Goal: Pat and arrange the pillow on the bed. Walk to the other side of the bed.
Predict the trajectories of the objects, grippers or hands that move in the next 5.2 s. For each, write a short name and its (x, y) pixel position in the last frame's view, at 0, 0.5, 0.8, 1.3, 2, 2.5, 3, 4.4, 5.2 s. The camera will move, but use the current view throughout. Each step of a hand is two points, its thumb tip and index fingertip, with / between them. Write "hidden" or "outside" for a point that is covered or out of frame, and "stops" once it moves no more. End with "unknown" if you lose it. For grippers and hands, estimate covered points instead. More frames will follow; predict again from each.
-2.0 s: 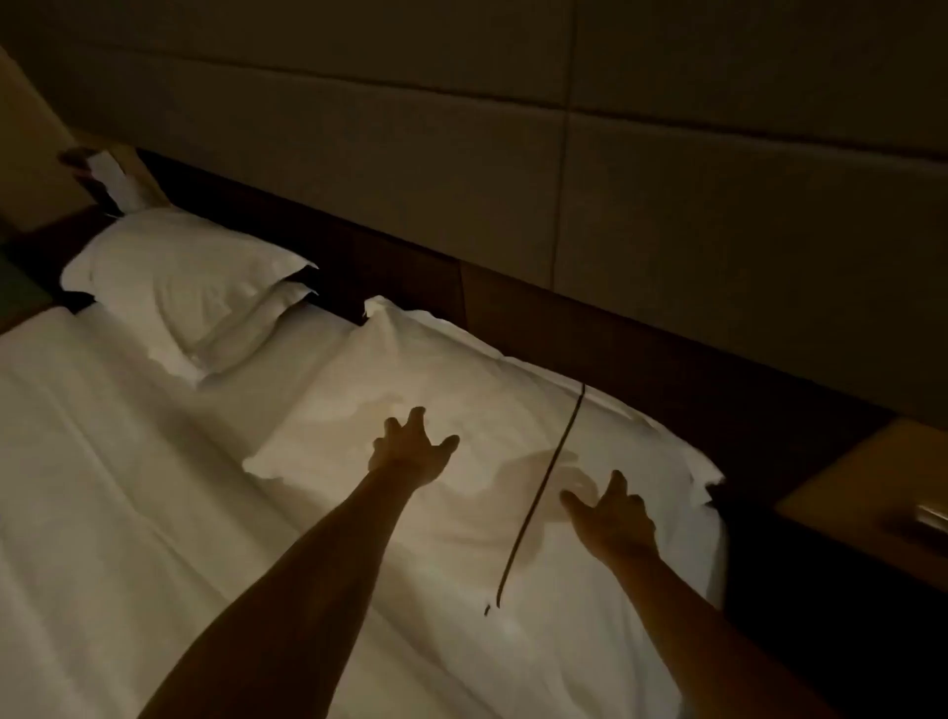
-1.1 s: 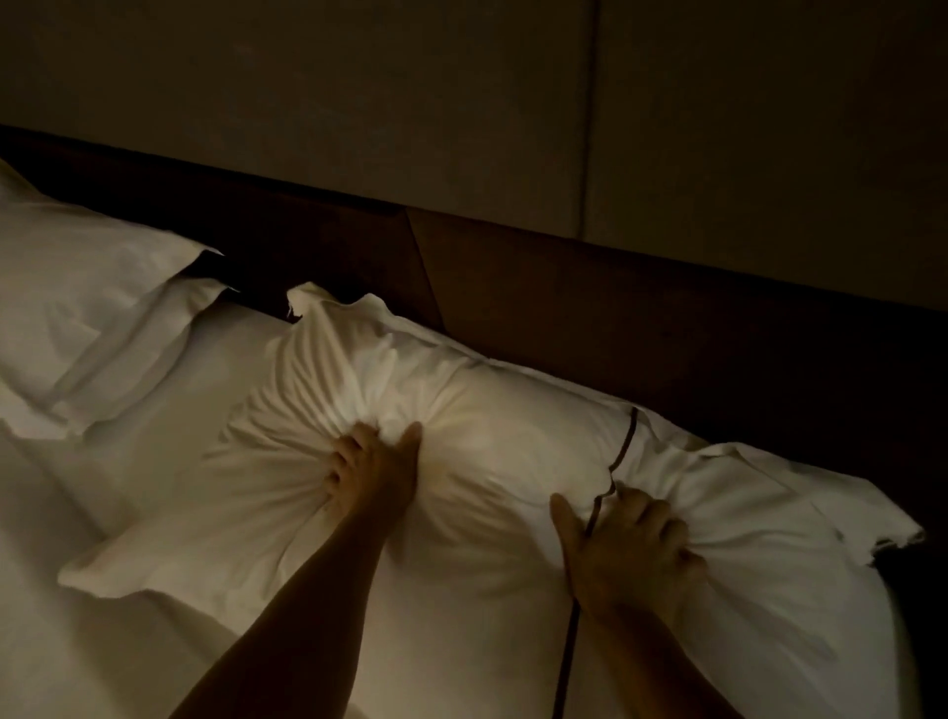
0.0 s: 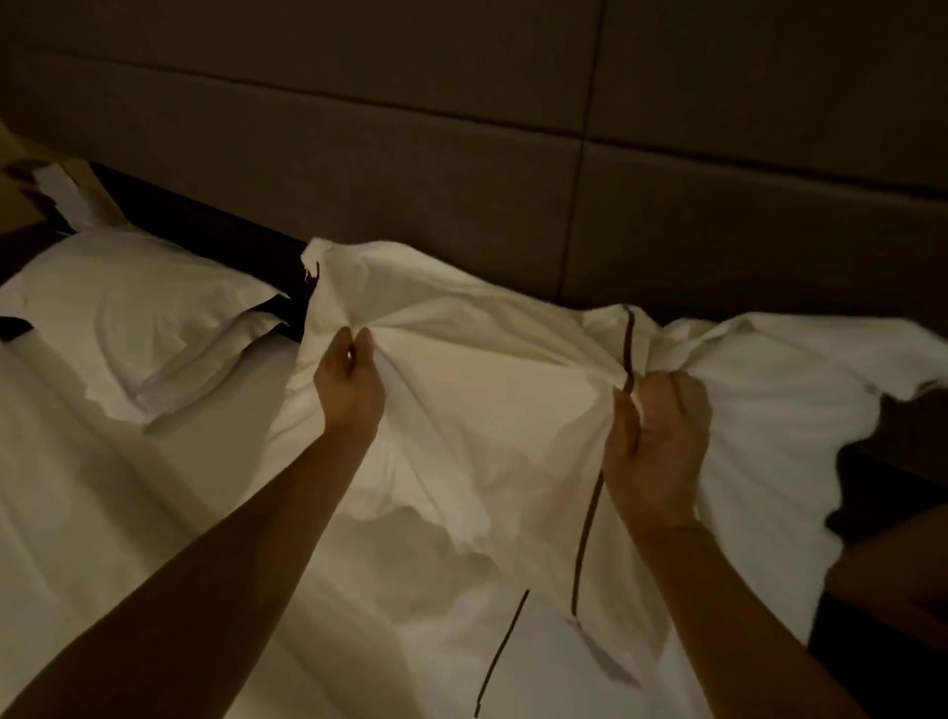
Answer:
white pillow with dark stripe: (526, 437) (524, 428) (526, 416) (526, 429) (536, 434) (525, 429) stops
left hand: (361, 331)/(374, 342) (394, 397)/(393, 422) (405, 396)/(398, 402) (531, 383)/(548, 343) (531, 362)/(538, 343) (491, 432)/(491, 397) outside unknown
right hand: (632, 385)/(631, 404) (584, 483)/(593, 479) (588, 468)/(611, 478) (673, 449)/(720, 419) (715, 421)/(732, 421) (719, 476)/(740, 428) outside/(689, 695) unknown

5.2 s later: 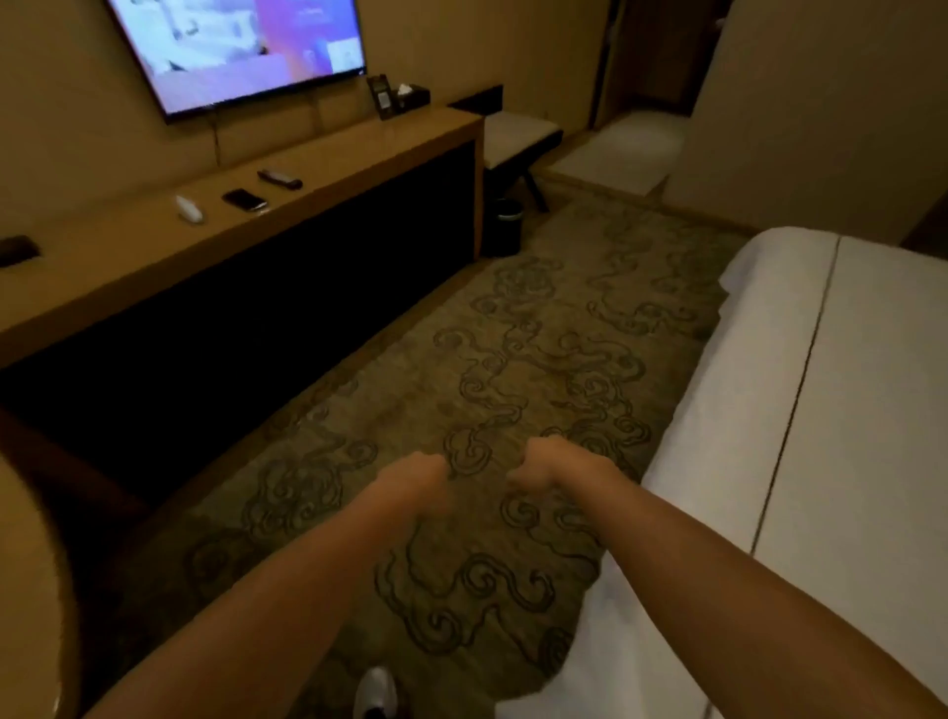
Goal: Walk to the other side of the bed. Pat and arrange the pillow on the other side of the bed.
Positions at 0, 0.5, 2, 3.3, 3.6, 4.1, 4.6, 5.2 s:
left hand: (449, 498)/(437, 495) (514, 296)/(514, 299) (802, 120)/(800, 126) outside outside outside outside outside
right hand: (506, 472)/(527, 474) (557, 306)/(574, 318) (821, 129)/(827, 141) outside outside outside outside outside

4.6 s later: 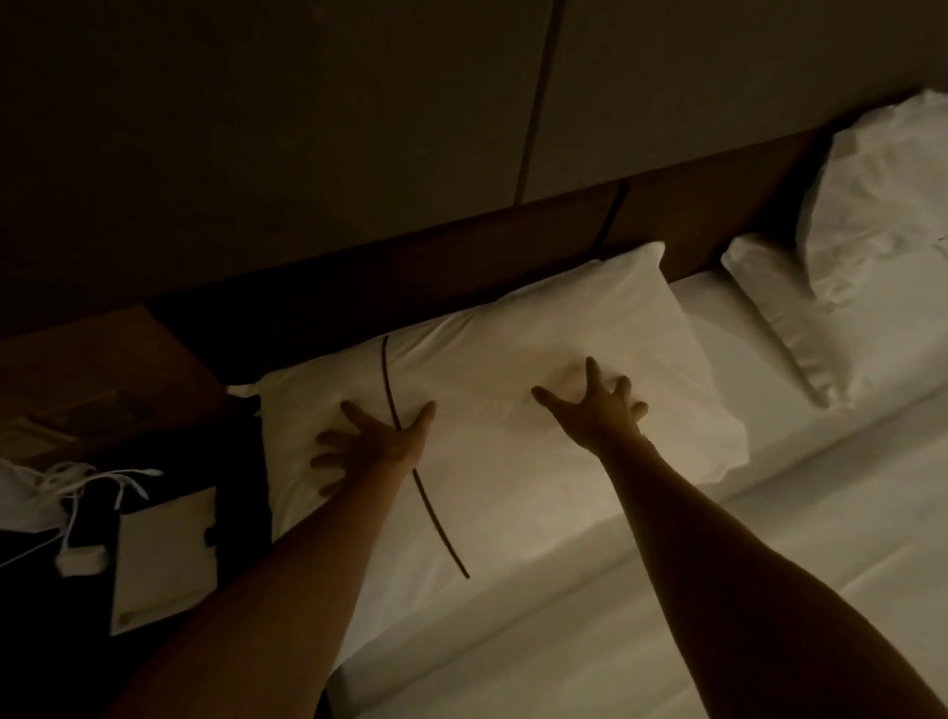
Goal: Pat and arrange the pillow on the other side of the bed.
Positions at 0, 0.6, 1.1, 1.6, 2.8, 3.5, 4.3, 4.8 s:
white pillow with dark stripe: (489, 430) (486, 425) (493, 420) (472, 356) (470, 312) (489, 340) stops
plain white pillow: (529, 485) (529, 485) (529, 485) (529, 485) (529, 485) (528, 497) (536, 445) (537, 480)
left hand: (434, 403)/(342, 405) (432, 402)/(378, 415) (409, 390)/(405, 413) (458, 313)/(448, 353) (447, 403)/(428, 424) (414, 525)/(382, 548) unknown
right hand: (530, 387)/(590, 356) (529, 379)/(558, 382) (580, 376)/(571, 385) (678, 327)/(655, 354) (575, 351)/(564, 363) (624, 436)/(644, 440) (638, 377)/(648, 394) (619, 446)/(605, 479)

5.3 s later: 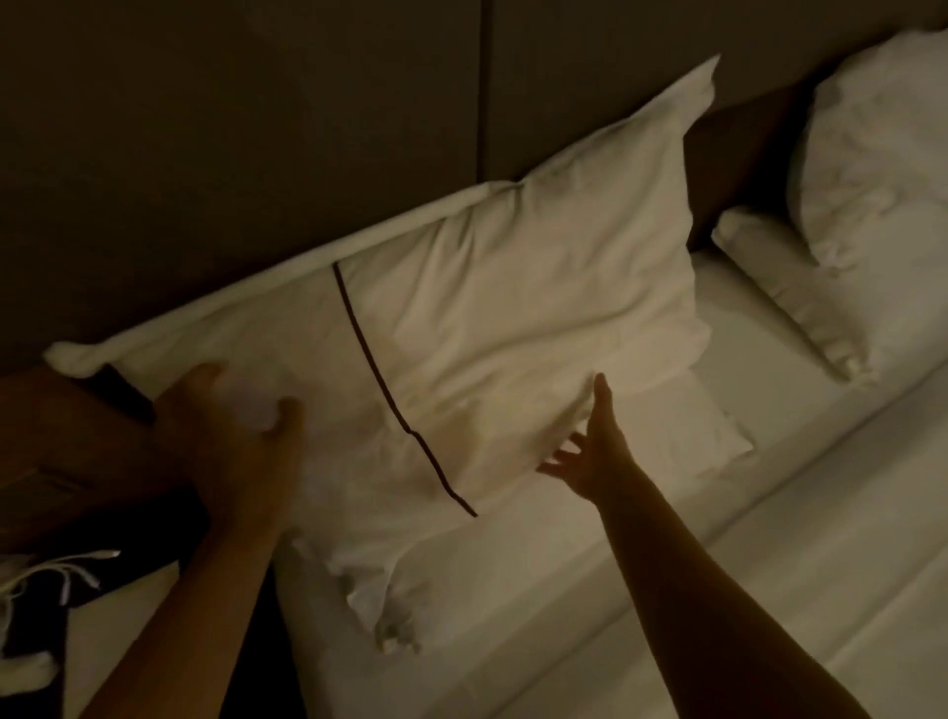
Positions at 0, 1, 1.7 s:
white pillow with dark stripe: (437, 356) (494, 261) (465, 314)
left hand: (301, 398)/(245, 370) (532, 151)/(485, 166) (348, 358)/(308, 238)
right hand: (592, 372)/(575, 401) (580, 282)/(532, 323) (457, 392)/(468, 396)

